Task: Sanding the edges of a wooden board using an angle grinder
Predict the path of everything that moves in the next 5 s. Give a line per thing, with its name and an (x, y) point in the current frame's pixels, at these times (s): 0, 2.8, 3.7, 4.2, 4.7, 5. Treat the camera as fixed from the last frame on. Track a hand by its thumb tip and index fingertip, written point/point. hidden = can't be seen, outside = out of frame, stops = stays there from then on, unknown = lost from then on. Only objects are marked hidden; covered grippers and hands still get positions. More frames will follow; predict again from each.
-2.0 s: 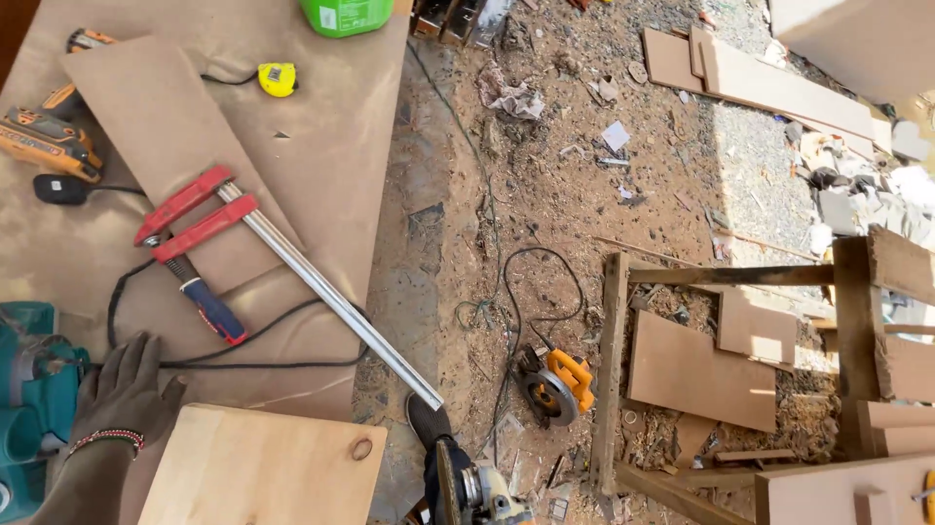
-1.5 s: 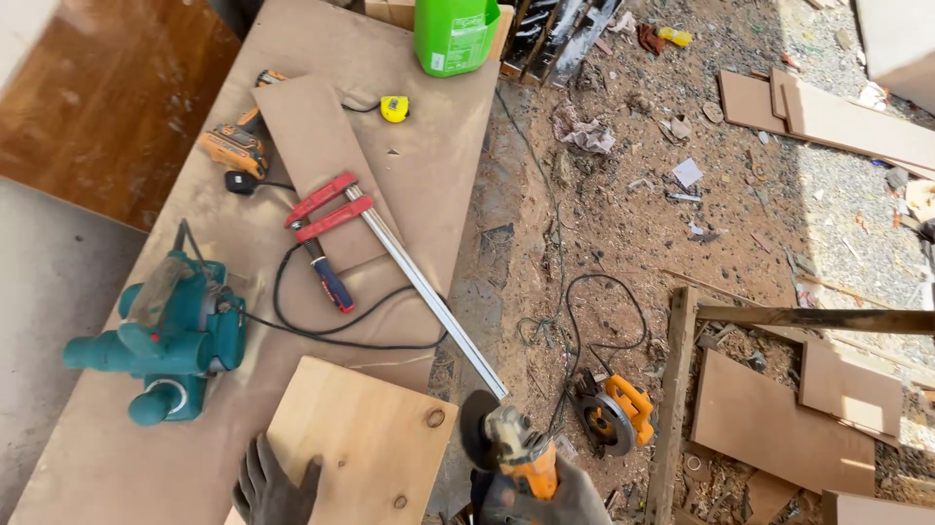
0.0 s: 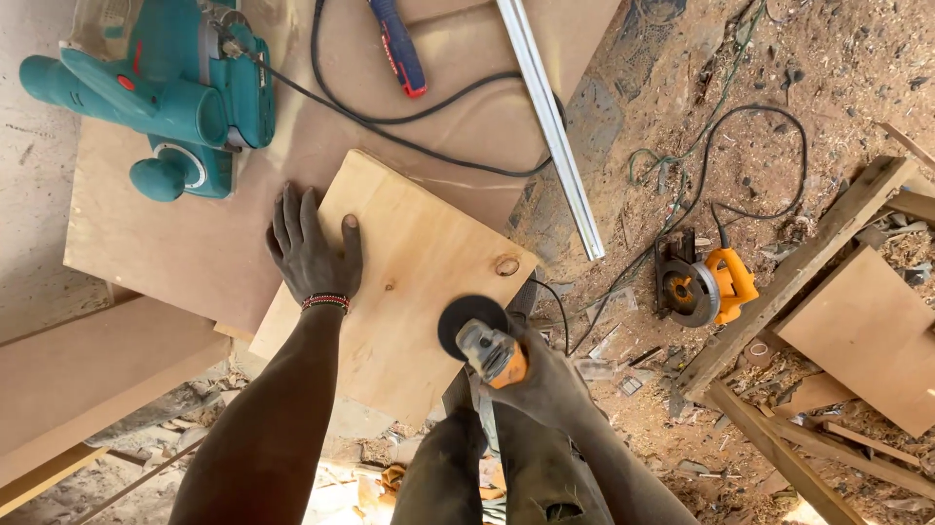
orange angle grinder with black sanding disc: (494, 354) hidden outside outside outside outside
left hand: (353, 216)/(311, 190) (239, 379)/(239, 334) outside/(444, 465) outside/(522, 461) outside outside

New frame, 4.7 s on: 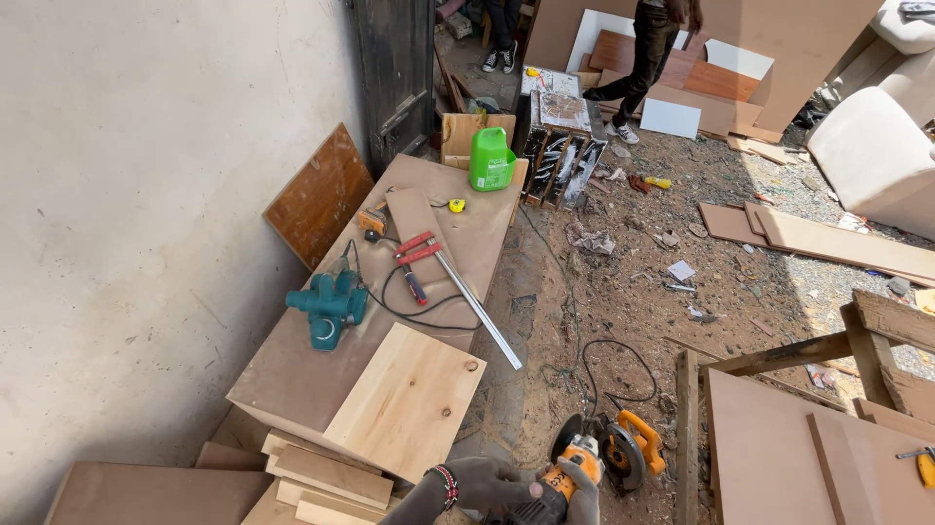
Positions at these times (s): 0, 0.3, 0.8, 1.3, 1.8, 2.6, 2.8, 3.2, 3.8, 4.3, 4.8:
orange angle grinder with black sanding disc: (565, 474) (492, 425) (455, 423) (480, 415) (494, 387) (440, 429) (431, 459) (482, 372) (467, 403) (449, 426) (470, 385)
left hand: (539, 481)/(527, 494) (507, 495)/(500, 460) (483, 489)/(479, 490) (506, 478)/(502, 480) (392, 398)/(366, 393) (408, 359)/(363, 368) (407, 360)/(362, 368) (409, 360)/(364, 369) (408, 360)/(363, 368) (408, 359)/(365, 368) (398, 371)/(362, 371)
right hand: (550, 451)/(544, 461) (477, 432)/(477, 433) (431, 422)/(442, 437) (463, 394)/(470, 410) (478, 394)/(503, 396) (433, 442)/(447, 438) (431, 471)/(443, 464) (474, 384)/(481, 385) (462, 418)/(473, 415) (450, 435)/(460, 432) (464, 403)/(473, 401)

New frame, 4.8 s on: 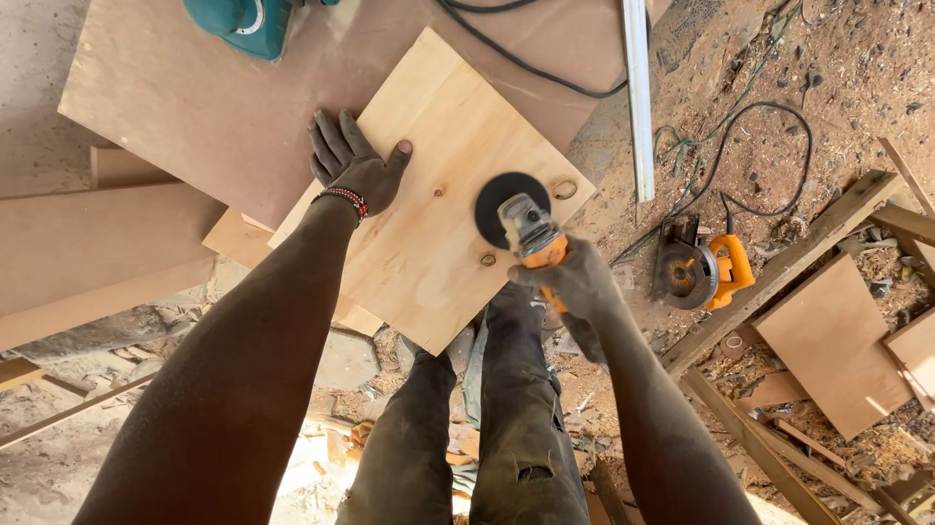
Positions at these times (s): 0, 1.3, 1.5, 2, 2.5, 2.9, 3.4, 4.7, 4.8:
orange angle grinder with black sanding disc: (536, 241) (449, 378) (515, 309) (473, 360) (577, 260) (466, 371) (548, 313) (511, 320) (546, 292)
right hand: (514, 280)/(530, 264) (440, 413)/(460, 388) (499, 346)/(517, 328) (464, 396)/(480, 355) (553, 296)/(569, 297) (457, 409)/(472, 354) (519, 346)/(545, 340) (494, 359)/(515, 334) (521, 325)/(538, 311)

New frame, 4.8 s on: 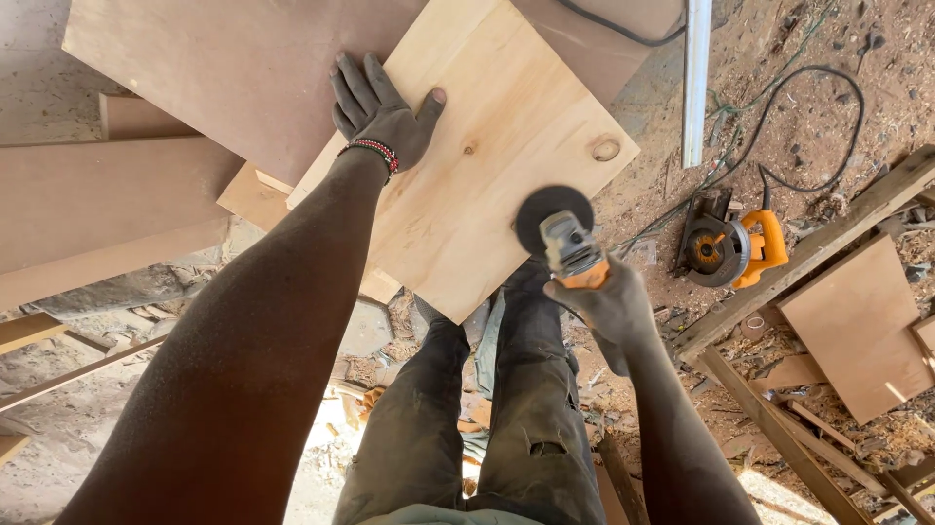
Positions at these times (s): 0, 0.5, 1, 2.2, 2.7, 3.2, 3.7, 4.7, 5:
orange angle grinder with black sanding disc: (576, 257) (471, 343) (609, 230) (615, 221) (521, 314) (496, 352) (628, 209) (586, 221) (600, 184)
right hand: (548, 290)/(566, 277) (464, 378)/(483, 352) (585, 270)/(600, 260) (587, 258)/(602, 259) (508, 351)/(529, 285) (492, 388)/(507, 348) (597, 248)/(613, 234) (557, 260)/(581, 256) (568, 225)/(586, 219)

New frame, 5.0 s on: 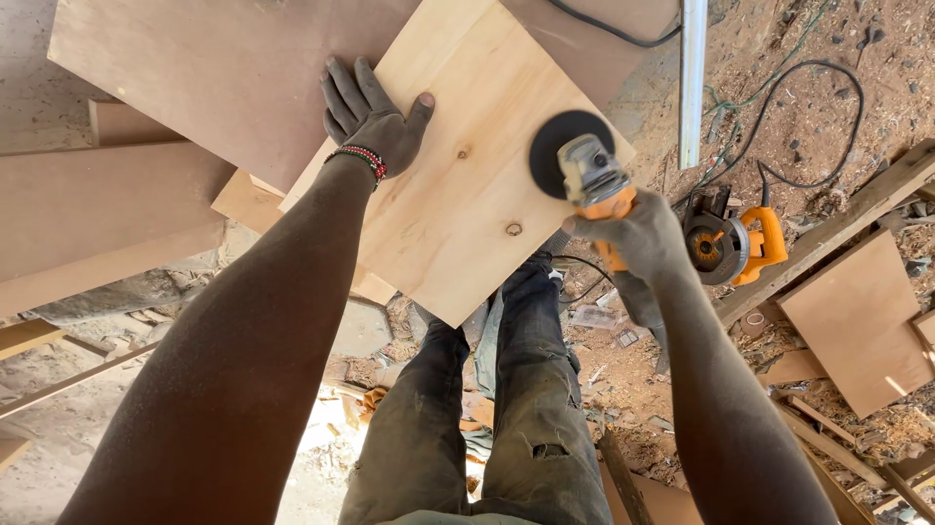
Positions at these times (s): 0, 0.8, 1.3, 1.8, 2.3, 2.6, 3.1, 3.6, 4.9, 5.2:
orange angle grinder with black sanding disc: (599, 188) (476, 321) (582, 187) (405, 349) (555, 214) (604, 148) (409, 324) (552, 199) (616, 173) (548, 218)
right hand: (567, 230)/(585, 224) (466, 361)/(484, 331) (556, 231)/(576, 220) (403, 386)/(427, 355) (536, 259)/(556, 247) (572, 193)/(590, 185) (410, 364)/(433, 331) (529, 241)/(550, 238) (584, 213)/(613, 213) (531, 265)/(545, 247)

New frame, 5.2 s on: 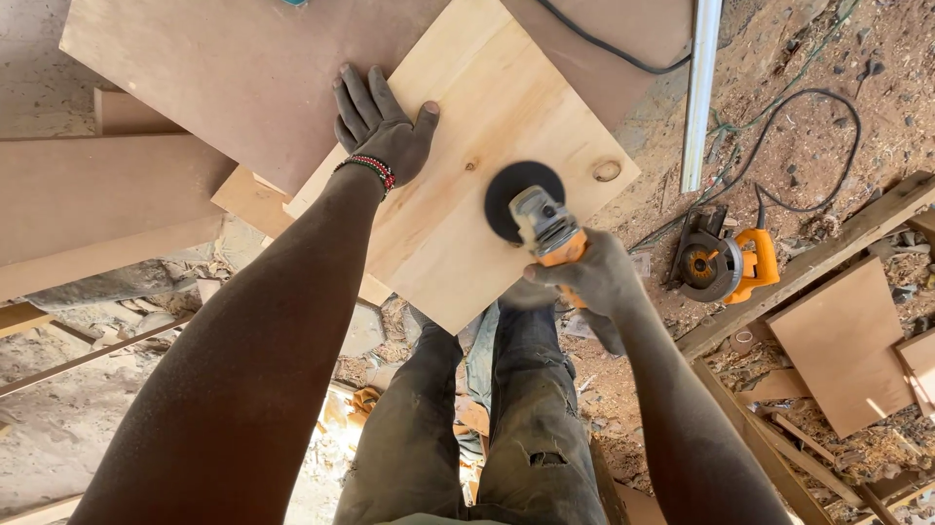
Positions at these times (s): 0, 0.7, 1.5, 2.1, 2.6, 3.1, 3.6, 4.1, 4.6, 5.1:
orange angle grinder with black sanding disc: (549, 233) (535, 271) (434, 349) (621, 220) (500, 316) (498, 345) (638, 239) (454, 373) (549, 250) (544, 188)
left hand: (434, 103)/(373, 68) (433, 102)/(371, 66) (434, 103)/(371, 70) (435, 103)/(371, 69) (434, 103)/(372, 69) (433, 101)/(370, 66) (431, 101)/(368, 68) (434, 101)/(371, 65) (445, 103)/(388, 41) (421, 79)/(378, 38)
right hand: (531, 279)/(545, 261) (515, 310)/(531, 292) (436, 385)/(454, 353) (589, 253)/(613, 243) (487, 359)/(505, 334) (493, 386)/(505, 344) (606, 273)/(620, 265) (455, 409)/(471, 379) (526, 294)/(544, 278) (515, 232)/(537, 226)

